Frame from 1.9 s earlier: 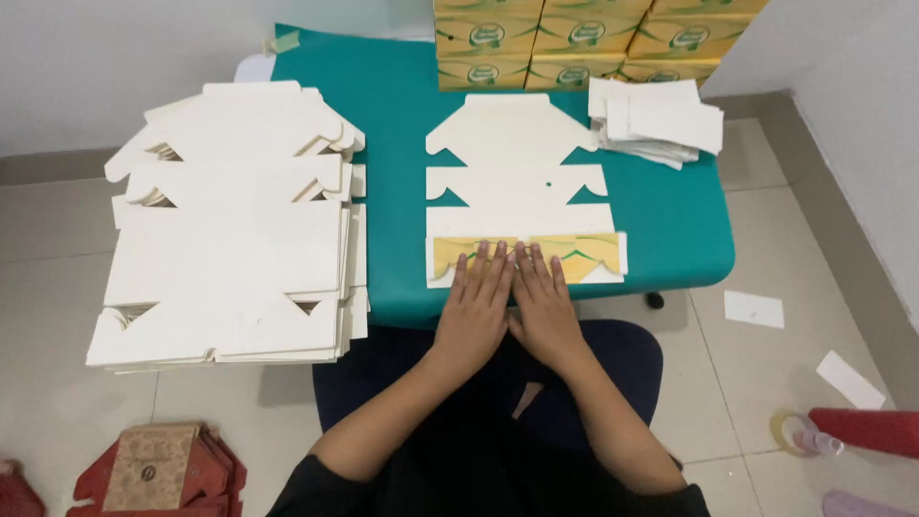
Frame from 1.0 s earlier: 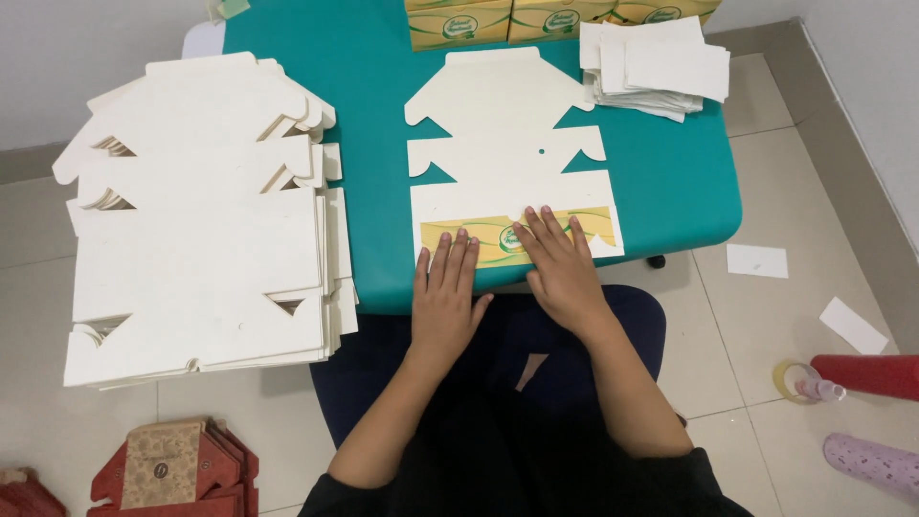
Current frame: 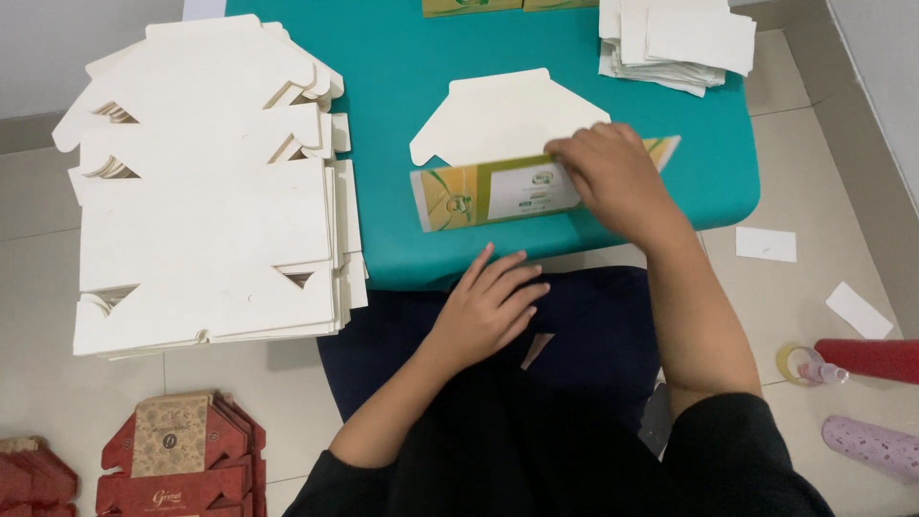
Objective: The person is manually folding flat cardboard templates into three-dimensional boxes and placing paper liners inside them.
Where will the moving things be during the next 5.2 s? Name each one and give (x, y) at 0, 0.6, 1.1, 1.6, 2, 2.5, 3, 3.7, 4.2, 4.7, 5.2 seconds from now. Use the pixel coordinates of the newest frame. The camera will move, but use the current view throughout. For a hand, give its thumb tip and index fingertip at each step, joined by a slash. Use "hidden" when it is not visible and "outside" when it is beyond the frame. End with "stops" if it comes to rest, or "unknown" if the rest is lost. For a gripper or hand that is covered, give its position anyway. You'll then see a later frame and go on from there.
yellow and white cardboard box template: (524, 155) (517, 157) (515, 154) (528, 159) (564, 192) (539, 136) (536, 140) (531, 141) (526, 135) (579, 138) (585, 174)
left hand: (536, 305)/(548, 285) (537, 274)/(518, 217) (522, 267)/(501, 214) (480, 226)/(430, 170) (465, 255)/(436, 207) (463, 177)/(410, 121) (521, 259)/(525, 214) (529, 265)/(528, 218) (499, 266)/(482, 227) (491, 291)/(487, 232) (456, 253)/(442, 200)
right hand: (564, 160)/(550, 152) (564, 205)/(565, 194) (556, 221)/(555, 201) (575, 225)/(617, 183) (644, 246)/(692, 208) (511, 239)/(526, 193) (531, 228)/(522, 198) (563, 226)/(555, 209) (633, 175)/(621, 165) (651, 190)/(652, 170) (576, 257)/(559, 247)

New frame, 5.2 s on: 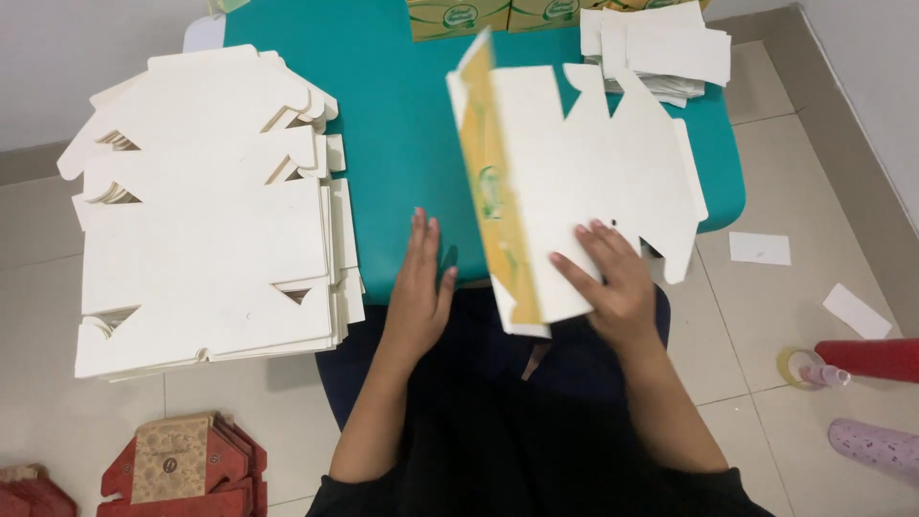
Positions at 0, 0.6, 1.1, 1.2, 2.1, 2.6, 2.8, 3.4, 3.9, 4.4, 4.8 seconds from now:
yellow and white cardboard box template: (574, 187) (541, 185) (539, 192) (538, 189) (546, 186) (555, 187) (542, 190) (553, 190) (535, 189) stops
left hand: (452, 267)/(436, 216) (421, 259)/(413, 231) (432, 282)/(441, 248) (434, 279)/(442, 248) (449, 283)/(460, 248) (462, 279)/(465, 251) (459, 282)/(446, 256) (547, 300)/(568, 248) (555, 293)/(556, 241) (562, 290)/(558, 240) (586, 296)/(566, 245)
right hand: (569, 268)/(552, 258) (450, 303)/(443, 255) (454, 290)/(442, 255) (454, 291)/(443, 259) (504, 244)/(505, 219) (544, 264)/(540, 245) (526, 281)/(528, 247) (606, 287)/(600, 245) (560, 241)/(567, 228) (575, 259)/(571, 235) (640, 253)/(636, 231)

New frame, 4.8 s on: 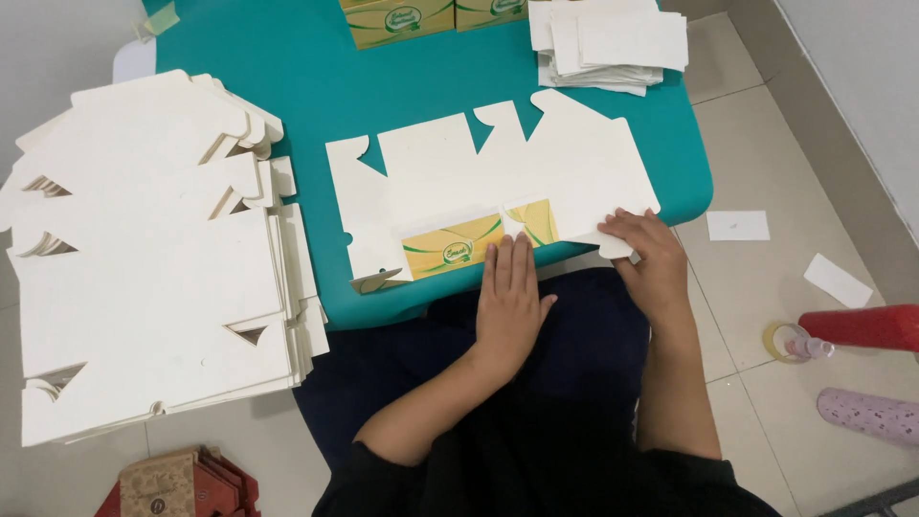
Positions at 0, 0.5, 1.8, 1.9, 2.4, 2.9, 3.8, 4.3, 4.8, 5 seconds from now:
yellow and white cardboard box template: (491, 187) (489, 182) (475, 183) (475, 183) (478, 178) (462, 272) (486, 255) (470, 200) stops
left hand: (555, 296)/(530, 246) (561, 285)/(574, 228) (556, 279)/(564, 226) (557, 281)/(565, 226) (558, 273)/(564, 228) (491, 345)/(495, 346) (408, 211)/(402, 194) (356, 289)/(335, 242) (365, 292)/(337, 248) (364, 291)/(340, 246)
right hand: (606, 248)/(599, 227) (589, 216)/(619, 177) (613, 203)/(611, 170) (611, 193)/(609, 158) (610, 166)/(603, 135) (621, 262)/(622, 217) (455, 319)/(420, 304) (436, 249)/(418, 228) (411, 307)/(392, 257) (390, 253)/(403, 222)

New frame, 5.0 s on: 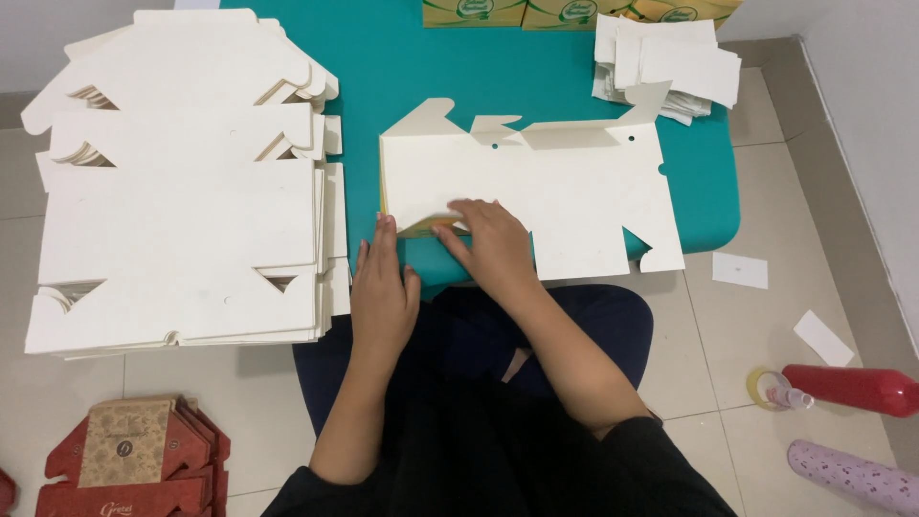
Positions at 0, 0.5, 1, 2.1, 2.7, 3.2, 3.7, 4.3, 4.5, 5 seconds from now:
yellow and white cardboard box template: (528, 191) (528, 192) (525, 192) (535, 186) (546, 180) (539, 182) (545, 183) (541, 178) (537, 177) (528, 178)
left hand: (404, 265)/(390, 216) (422, 268)/(411, 227) (461, 267)/(437, 222) (488, 282)/(456, 221) (524, 296)/(490, 221) (515, 300)/(499, 224) (509, 297)/(502, 225) (537, 287)/(508, 228) (546, 289)/(526, 222) (540, 287)/(552, 225)
right hand: (436, 233)/(451, 205) (424, 244)/(419, 220) (468, 262)/(456, 238) (530, 239)/(519, 225) (524, 229)/(543, 180) (514, 236)/(518, 220) (508, 260)/(519, 226) (588, 214)/(639, 183) (570, 220)/(582, 210) (615, 236)/(620, 237)

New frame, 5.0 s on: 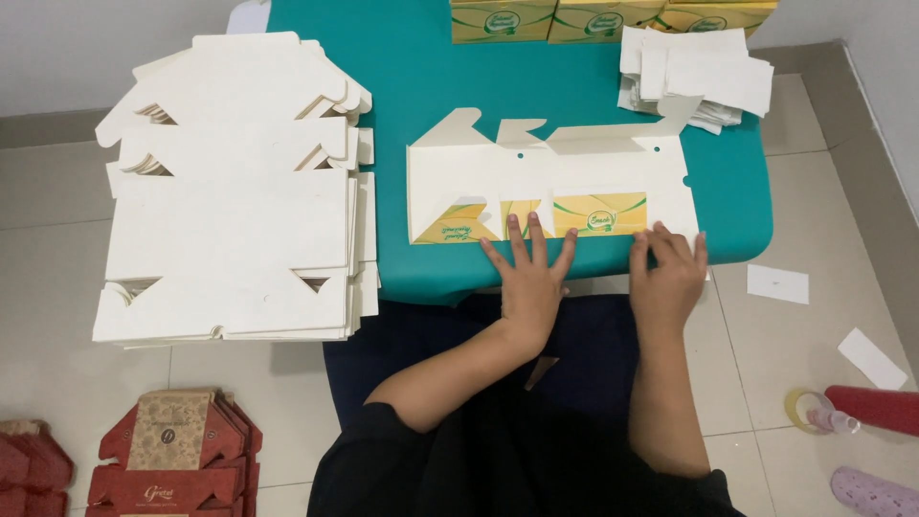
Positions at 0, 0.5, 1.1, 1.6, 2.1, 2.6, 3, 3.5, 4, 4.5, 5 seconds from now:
yellow and white cardboard box template: (550, 182) (545, 184) (541, 189) (535, 190) (539, 181) (512, 154) (501, 153) (492, 152) (487, 154) (489, 146) (507, 137)
left hand: (562, 290)/(574, 228) (557, 279)/(570, 226) (558, 287)/(569, 227) (558, 285)/(568, 226) (575, 282)/(552, 228) (558, 192)/(552, 157) (552, 188)/(549, 172) (555, 196)/(548, 177) (502, 217)/(500, 200) (489, 198)/(487, 198) (534, 182)/(534, 183)
right hand: (638, 238)/(644, 239) (574, 243)/(577, 224) (670, 272)/(671, 236) (657, 218)/(691, 196) (670, 229)/(677, 214) (622, 191)/(627, 179) (606, 182)/(607, 164) (578, 183)/(556, 169) (588, 182)/(572, 167) (588, 177)/(568, 172) (586, 180)/(570, 178)

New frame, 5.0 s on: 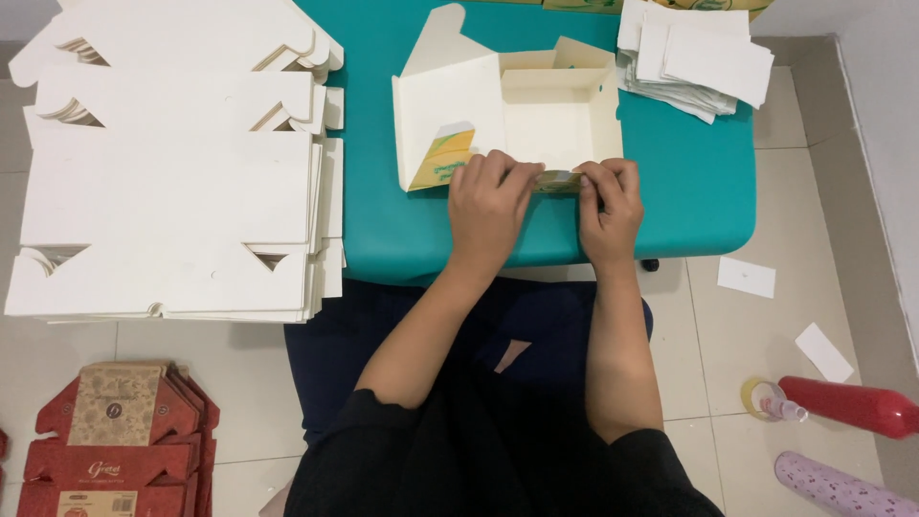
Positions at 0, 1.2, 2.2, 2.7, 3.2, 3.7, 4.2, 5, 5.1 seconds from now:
yellow and white cardboard box template: (510, 115) (543, 172) (529, 118) (528, 117) (526, 118) (522, 115) (523, 113) (521, 123) (517, 139)
left hand: (537, 170)/(536, 171) (519, 249)/(520, 209) (487, 195)/(493, 169) (489, 193)/(485, 179) (483, 190)/(478, 176) (466, 174)/(454, 163) (476, 181)/(471, 182) (442, 185)/(427, 145) (391, 159)/(392, 129)
right hand: (591, 172)/(574, 168) (584, 204)/(565, 201) (540, 178)/(541, 168) (524, 182)/(504, 164) (515, 185)/(497, 163) (514, 184)/(496, 167) (515, 184)/(497, 167) (528, 203)/(533, 191) (577, 198)/(571, 201)

